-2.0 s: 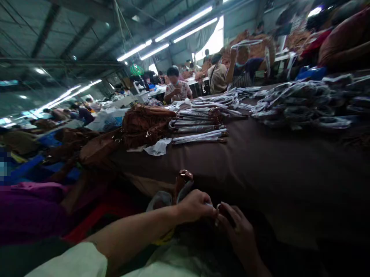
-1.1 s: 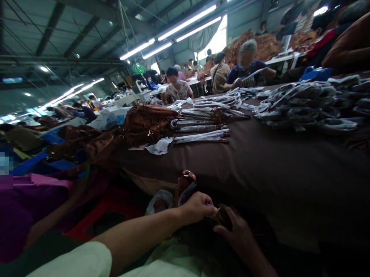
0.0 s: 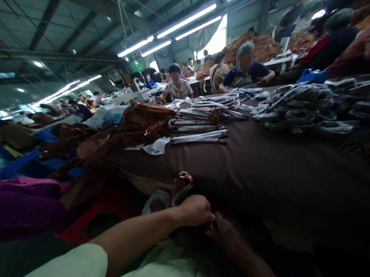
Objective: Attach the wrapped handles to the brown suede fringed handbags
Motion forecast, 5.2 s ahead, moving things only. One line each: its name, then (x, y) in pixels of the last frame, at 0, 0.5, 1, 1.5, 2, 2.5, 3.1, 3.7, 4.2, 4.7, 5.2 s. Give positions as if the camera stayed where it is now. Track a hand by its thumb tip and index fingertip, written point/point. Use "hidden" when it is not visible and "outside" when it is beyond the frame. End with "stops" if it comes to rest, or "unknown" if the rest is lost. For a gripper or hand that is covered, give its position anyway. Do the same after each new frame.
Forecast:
brown suede fringed handbag: (185, 199) (186, 198) (185, 199) (184, 201) (186, 205) (187, 205) (185, 202) (187, 204) stops
wrapped bag handle: (207, 214) (209, 211) (211, 214) (210, 218) (211, 222) (214, 218) (212, 220) (217, 217) (216, 219) (222, 216) (218, 213)
left hand: (212, 218)/(206, 222) (217, 220)/(210, 222) (218, 226)/(210, 224) (215, 224)/(211, 224) (213, 228)/(213, 226) (226, 223)/(217, 225) (216, 228)/(213, 231) (226, 231)/(220, 230) (224, 225)/(219, 225) (229, 225)/(224, 227) (225, 220)/(219, 222)
right hand: (208, 231)/(210, 219) (212, 221)/(212, 219) (212, 223)/(215, 229) (213, 227)/(213, 232) (217, 230)/(217, 236) (219, 227)/(219, 224) (217, 232)/(219, 239) (219, 228)/(220, 236) (219, 226)/(225, 237) (220, 229)/(226, 233) (218, 218)/(224, 229)

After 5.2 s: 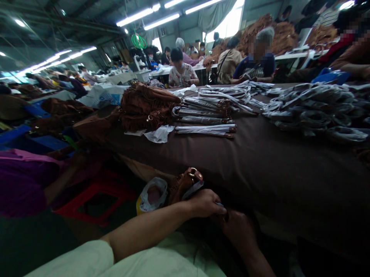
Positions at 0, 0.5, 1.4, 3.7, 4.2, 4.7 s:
brown suede fringed handbag: (188, 195) (190, 195) (189, 196) hidden (305, 127) (305, 127)
brown suede fringed handbag: (150, 98) (150, 98) (150, 98) (140, 97) (147, 92) (84, 54)
left hand: (226, 214)/(219, 215) (228, 212)/(221, 213) (231, 220)/(223, 219) (155, 95)/(151, 90) (144, 78)/(141, 79) (106, 71)/(104, 61)
right hand: (218, 211)/(223, 220) (220, 211)/(225, 217) (222, 217)/(226, 222) unknown

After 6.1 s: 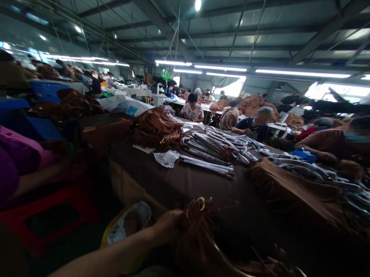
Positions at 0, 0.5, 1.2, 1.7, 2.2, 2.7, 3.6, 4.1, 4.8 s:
brown suede fringed handbag: (211, 250) (195, 244) (195, 238) (194, 238) (199, 239) (200, 247) (201, 258) (199, 260) (196, 242)
left hand: (187, 231)/(187, 227) (202, 219)/(198, 192) (206, 213)/(204, 205) (208, 215)/(205, 208) (210, 218)/(206, 212) (213, 230)/(209, 218) (215, 238)/(212, 221) (214, 237)/(212, 218) (203, 223)/(205, 210)

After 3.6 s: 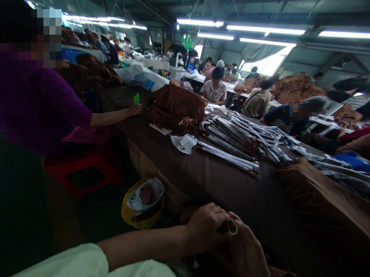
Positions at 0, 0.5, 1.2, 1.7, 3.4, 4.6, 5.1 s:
brown suede fringed handbag: (219, 260) (216, 263) (215, 245) (212, 239) hidden (202, 215) (209, 227)
wrapped bag handle: hidden hidden hidden hidden (236, 165) (256, 201) (271, 215)
left hand: (235, 243)/(233, 223) (235, 244)/(234, 222) (226, 228)/(228, 213) (225, 227)/(230, 207) unknown
right hand: (235, 220)/(230, 214) (232, 222)/(226, 217) (223, 223)/(223, 217) (223, 218)/(225, 221) (216, 148)/(218, 156) (218, 172)/(219, 187) (234, 186)/(236, 192)

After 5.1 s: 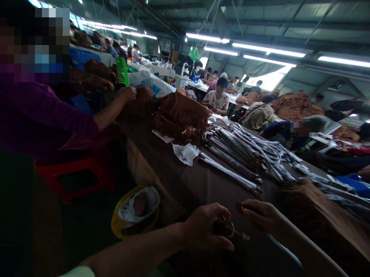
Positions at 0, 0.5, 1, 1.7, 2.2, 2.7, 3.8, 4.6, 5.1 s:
brown suede fringed handbag: (211, 258) (213, 261) (216, 261) (218, 265) (218, 266) outside outside outside outside
wrapped bag handle: (283, 250) (281, 257) (278, 263) (275, 256) (274, 255) (278, 248) outside outside outside
left hand: (234, 249)/(229, 217) (232, 247)/(230, 225) (233, 242)/(230, 227) (234, 250)/(231, 230) (235, 252)/(229, 232) (236, 267)/(231, 243) (236, 259)/(229, 257) (234, 259)/(230, 255) (234, 247)/(228, 241)
right hand: (241, 210)/(241, 216) (236, 219)/(236, 227) (237, 218)/(239, 229) (229, 216)/(239, 232) (230, 219)/(241, 234) (233, 234)/(251, 243) (238, 249)/(243, 263) (236, 244)/(242, 259) (231, 247)/(241, 263)

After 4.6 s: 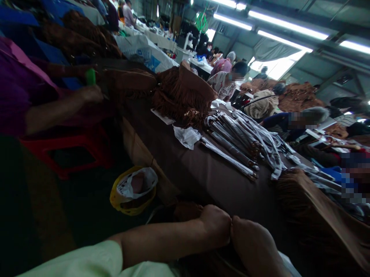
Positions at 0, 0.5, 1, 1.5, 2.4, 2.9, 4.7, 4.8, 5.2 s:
brown suede fringed handbag: (215, 259) (218, 254) (222, 260) (221, 256) (221, 255) (218, 253) (229, 259) (239, 265) outside
wrapped bag handle: (288, 264) (275, 268) (279, 265) (273, 253) (276, 257) hidden (261, 226) (286, 245) (275, 244)
left hand: (229, 234)/(225, 230) (231, 224)/(225, 219) (241, 241)/(233, 220) (240, 237)/(229, 221) (237, 237)/(228, 221) (236, 232)/(229, 216) (229, 199)/(223, 190) (231, 201)/(225, 189) (291, 269)/(298, 242)
right hand: (233, 222)/(237, 235) (229, 225)/(236, 238) (242, 224)/(248, 240) (237, 216)/(250, 228) (232, 219)/(241, 232) (234, 219)/(238, 233) unknown

